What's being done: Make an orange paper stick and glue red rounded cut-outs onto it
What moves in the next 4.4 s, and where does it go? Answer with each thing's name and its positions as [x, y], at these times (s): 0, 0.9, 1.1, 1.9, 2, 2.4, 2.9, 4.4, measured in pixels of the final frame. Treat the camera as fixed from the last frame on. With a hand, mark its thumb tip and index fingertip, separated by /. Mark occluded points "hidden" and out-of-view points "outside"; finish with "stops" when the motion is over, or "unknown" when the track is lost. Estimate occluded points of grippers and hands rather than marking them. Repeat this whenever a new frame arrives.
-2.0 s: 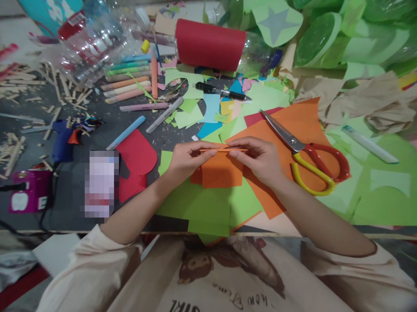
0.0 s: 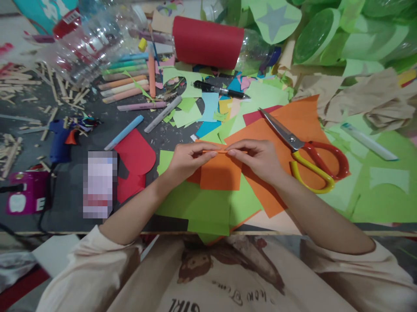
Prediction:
left hand: [219, 153]/[221, 152] [220, 153]/[220, 155] [219, 152]/[221, 153] [220, 153]/[223, 151] [220, 154]/[223, 150] [218, 153]/[215, 153] [218, 152]/[211, 155] [218, 148]/[214, 149]
right hand: [226, 152]/[225, 157] [225, 153]/[223, 160] [225, 152]/[222, 158] [225, 153]/[223, 154] [226, 153]/[223, 154] [227, 153]/[225, 154] [228, 152]/[226, 154] [229, 148]/[227, 148]

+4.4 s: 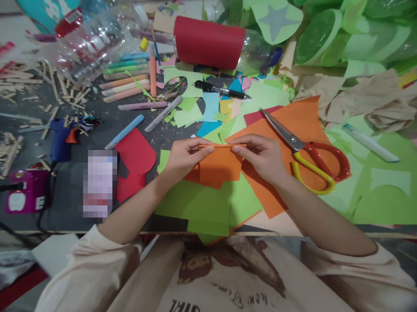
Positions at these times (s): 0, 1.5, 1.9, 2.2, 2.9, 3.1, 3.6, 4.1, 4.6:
orange paper piece (paper stick): [220, 161] [220, 161] [220, 162] [221, 162] [221, 164] [223, 164] [221, 166] [221, 172] [223, 170]
right hand: [230, 148]/[228, 148] [230, 148]/[229, 146] [230, 148]/[230, 145] [231, 148]/[231, 145] [228, 152]/[224, 144] [226, 150]/[225, 151] [225, 152]/[224, 151] [223, 156]/[221, 158] [224, 155]/[220, 157]

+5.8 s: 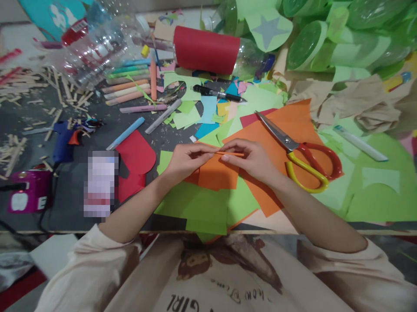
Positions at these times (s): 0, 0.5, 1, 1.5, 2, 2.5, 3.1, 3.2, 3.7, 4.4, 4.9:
right hand: [218, 157]/[221, 157] [219, 158]/[223, 165] [219, 159]/[222, 162] [219, 156]/[223, 164] [220, 159]/[222, 164] [219, 159]/[221, 163] [219, 157]/[224, 167] [219, 158]/[224, 166] [218, 159]/[222, 164] [220, 157]/[226, 166] [219, 156]/[225, 162]

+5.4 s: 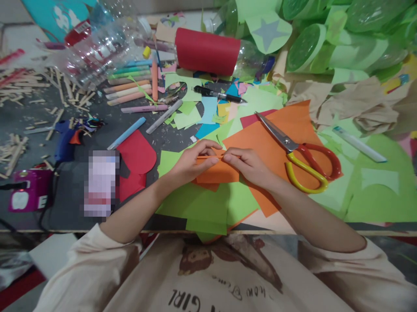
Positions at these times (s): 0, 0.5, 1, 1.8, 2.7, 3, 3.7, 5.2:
orange paper piece (paper stick): [218, 168] [218, 168] [217, 168] [217, 167] [218, 166] [217, 164] [217, 163] [216, 157]
left hand: [220, 158]/[221, 150] [219, 159]/[219, 147] [218, 156]/[218, 146] [221, 161]/[217, 145] [218, 157]/[221, 143] [218, 156]/[218, 140] [218, 154]/[219, 141] [216, 155]/[212, 136]
right hand: [223, 155]/[230, 167] [221, 156]/[227, 167] [220, 159]/[222, 163] [223, 156]/[228, 167] [222, 154]/[229, 166] [223, 153]/[227, 163] [223, 153]/[226, 161] [222, 153]/[224, 159]

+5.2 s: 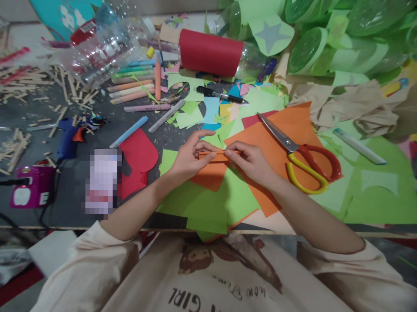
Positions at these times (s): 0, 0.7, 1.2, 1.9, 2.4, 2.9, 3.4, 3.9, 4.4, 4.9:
orange paper piece (paper stick): [218, 156] [216, 158] [217, 162] [216, 159] [225, 153] [236, 137] [242, 132] stops
blue hot glue gun: [70, 133] [70, 133] [70, 133] [70, 133] [70, 133] [71, 129] [107, 90] [183, 126] [188, 133] [189, 133]
left hand: [218, 155]/[214, 135] [224, 154]/[210, 147] [226, 157]/[210, 159] [220, 152]/[213, 150] [179, 140]/[183, 137] [98, 141]/[76, 143] [136, 131]/[106, 108] [182, 142]/[173, 121] [183, 146]/[177, 126] [183, 146]/[177, 128]
right hand: [224, 153]/[226, 159] [221, 163]/[227, 171] [216, 166]/[220, 168] [213, 164]/[220, 165] [226, 155]/[231, 158] [238, 138]/[242, 144] [245, 130]/[247, 137] stops

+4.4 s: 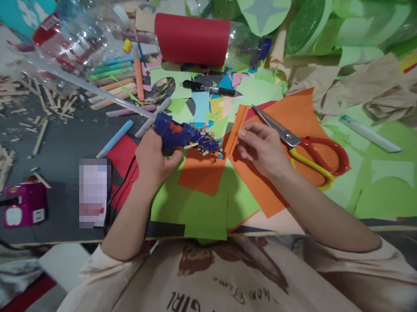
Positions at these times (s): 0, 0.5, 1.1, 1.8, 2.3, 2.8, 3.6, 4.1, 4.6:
orange paper piece (paper stick): [235, 131] [233, 132] [226, 143] [220, 154] [221, 152] [227, 144] [226, 145] [225, 147] [222, 152]
blue hot glue gun: [179, 135] [179, 135] [173, 130] [162, 123] hidden hidden [49, 149] stops
left hand: [175, 149]/[165, 129] [174, 149]/[166, 131] [171, 146]/[161, 130] [165, 141]/[156, 123] unknown
right hand: [236, 132]/[242, 137] [235, 133]/[240, 138] [226, 145]/[232, 148] [218, 160]/[225, 160] [221, 158]/[228, 158] [228, 146]/[233, 148] [223, 149]/[230, 151] [222, 151]/[229, 152] [216, 158]/[227, 160]

